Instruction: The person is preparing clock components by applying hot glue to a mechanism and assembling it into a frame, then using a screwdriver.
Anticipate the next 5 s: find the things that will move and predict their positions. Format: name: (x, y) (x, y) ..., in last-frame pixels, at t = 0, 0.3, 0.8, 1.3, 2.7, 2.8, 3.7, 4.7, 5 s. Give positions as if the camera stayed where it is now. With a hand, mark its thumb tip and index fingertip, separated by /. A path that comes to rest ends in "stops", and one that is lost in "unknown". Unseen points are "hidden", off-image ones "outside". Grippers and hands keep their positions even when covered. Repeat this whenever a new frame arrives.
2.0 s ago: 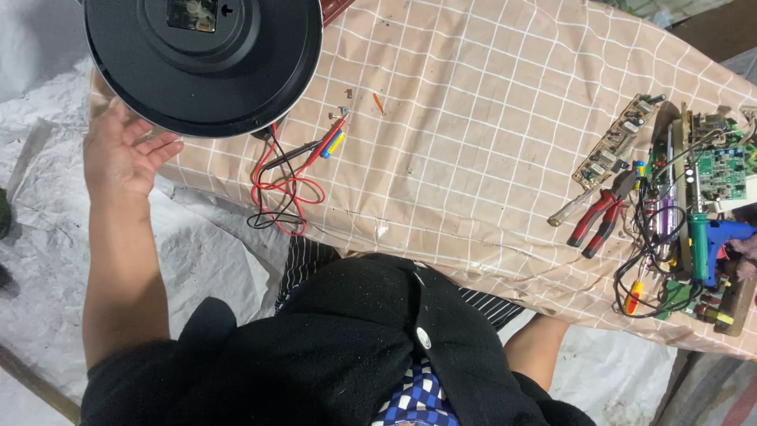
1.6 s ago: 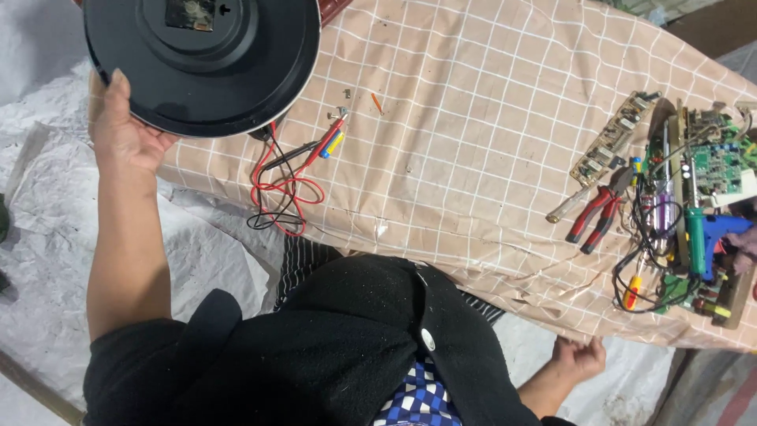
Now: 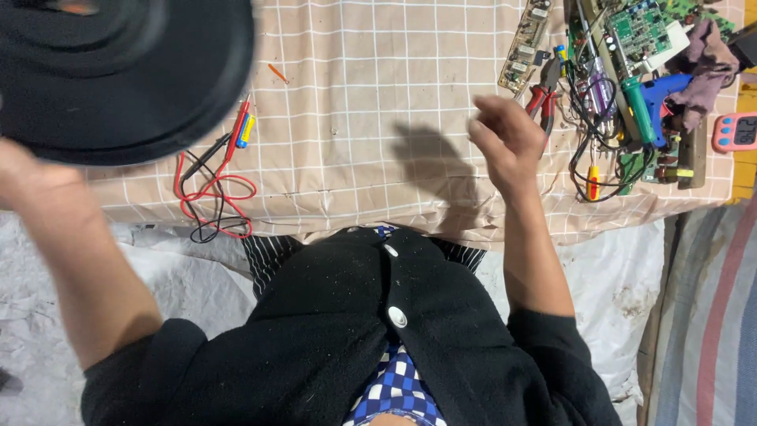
round black wall clock: (89, 30) (307, 18) (408, 44) stops
left hand: outside/(4, 104) (218, 43)/(190, 18) (342, 53)/(324, 42) (344, 64)/(323, 70) (385, 189)/(389, 167) (385, 191)/(392, 172) (396, 156)/(394, 154) (398, 153)/(401, 152) (399, 154)/(402, 151)
right hand: (470, 120)/(474, 105) (465, 42)/(458, 2) (487, 90)/(508, 54) (482, 87)/(497, 54) (445, 161)/(451, 139) (431, 169)/(434, 150) (435, 167)/(437, 150) (581, 109)/(616, 86) (590, 105)/(620, 94)

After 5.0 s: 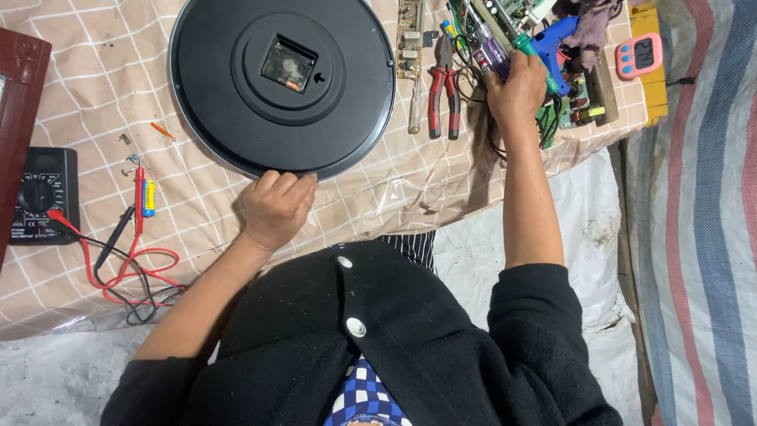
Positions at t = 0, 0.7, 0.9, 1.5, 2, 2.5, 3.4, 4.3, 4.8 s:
purple-handled screwdriver: (494, 56) (460, 56) (450, 44) (429, 41) stops
green soldering iron: (532, 52) (532, 52) (532, 52) (532, 52) (523, 50) (509, 47) (471, 66) (526, 46) (537, 41)
long pale glue stick: hidden (500, 35) (500, 35) (500, 35) (500, 35) (486, 35) (472, 56) (480, 47) (480, 47)
right hand: (488, 72)/(512, 54) (448, 72)/(465, 64) (429, 69)/(434, 47) (521, 63)/(543, 33) (513, 64)/(529, 42) (494, 69)/(511, 47) (466, 85)/(469, 79) (512, 71)/(526, 33) (511, 53)/(534, 21)

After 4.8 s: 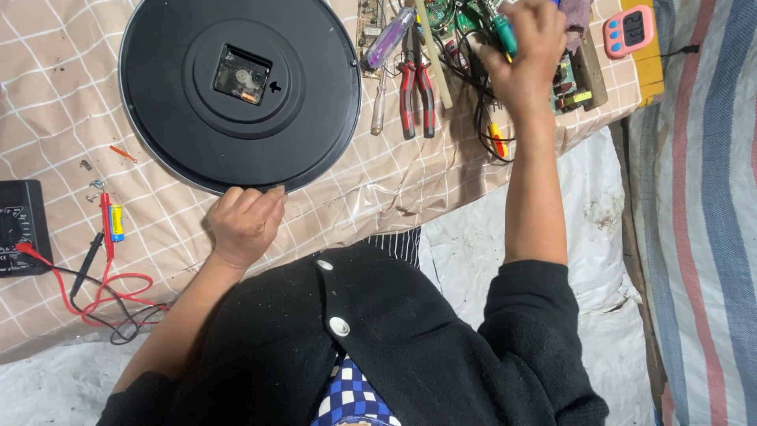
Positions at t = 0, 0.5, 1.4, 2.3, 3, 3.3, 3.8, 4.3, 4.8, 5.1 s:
green soldering iron: (504, 33) (507, 33) (513, 32) (512, 51) stops
short thin wire piece: hidden hidden hidden hidden (430, 114) (417, 123) (432, 104) (444, 89) stops
left hand: (282, 192)/(281, 188) (279, 192)/(281, 190) (410, 121)/(424, 107) (397, 139)/(427, 122) (422, 106)/(425, 108) (403, 107)/(401, 119) (398, 133)/(397, 124) (364, 205)/(369, 183) (344, 222)/(349, 201) (342, 221)/(348, 203)
right hand: (482, 45)/(503, 10) (456, 77)/(465, 64) (504, 48)/(508, 46) (440, 65)/(445, 77) (443, 117)/(441, 123) (439, 134)/(422, 133) (425, 137)/(428, 144) (467, 74)/(474, 74) (493, 86)/(502, 73) (459, 67)/(471, 51)

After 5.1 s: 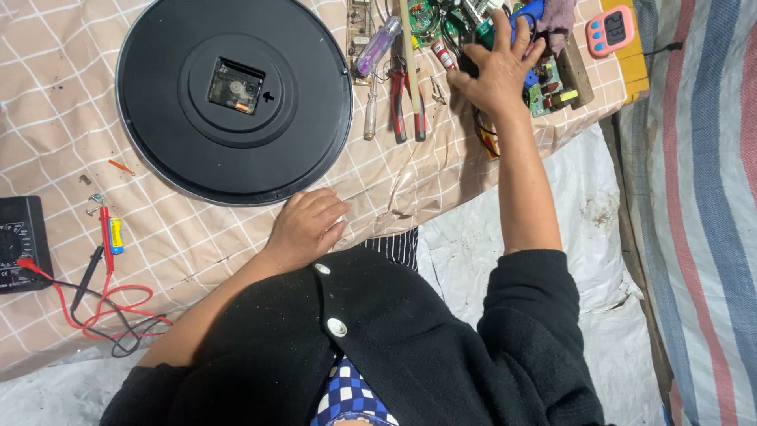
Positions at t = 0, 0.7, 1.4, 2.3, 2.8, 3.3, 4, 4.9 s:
green soldering iron: (485, 32) (484, 33) (496, 22) hidden hidden hidden (429, 42) (429, 42)
right hand: (450, 70)/(461, 55) (482, 47)/(483, 53) (485, 43)/(495, 50) unknown

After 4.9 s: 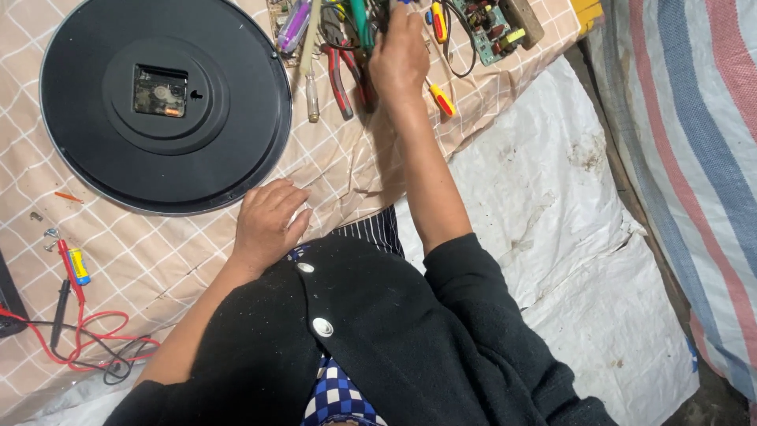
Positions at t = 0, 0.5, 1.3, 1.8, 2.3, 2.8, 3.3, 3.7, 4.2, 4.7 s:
right hand: (381, 35)/(394, 15) (394, 60)/(392, 40) (408, 71)/(422, 32) (460, 72)/(457, 46) (420, 26)/(423, 17) outside (412, 15)/outside outside outside outside

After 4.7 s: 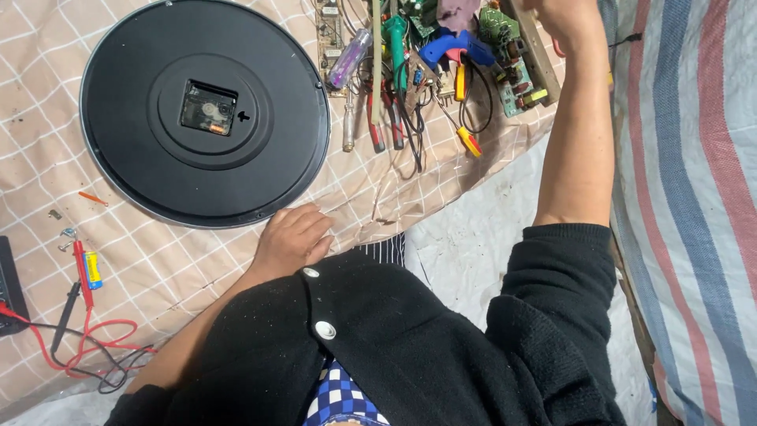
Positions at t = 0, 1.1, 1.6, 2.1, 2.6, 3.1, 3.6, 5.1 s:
blue hot glue gun: (455, 44) (455, 44) (455, 44) (455, 44) (455, 44) (440, 53) (458, 65) (192, 203)
left hand: (331, 237)/(331, 223) (331, 236)/(334, 222) (333, 236)/(334, 221) (332, 238)/(332, 223) (331, 236)/(333, 222) (331, 240)/(333, 227) (289, 246)/(291, 226) (190, 168)/(190, 139)
right hand: (532, 21)/(545, 5) (500, 50)/(506, 37) unknown

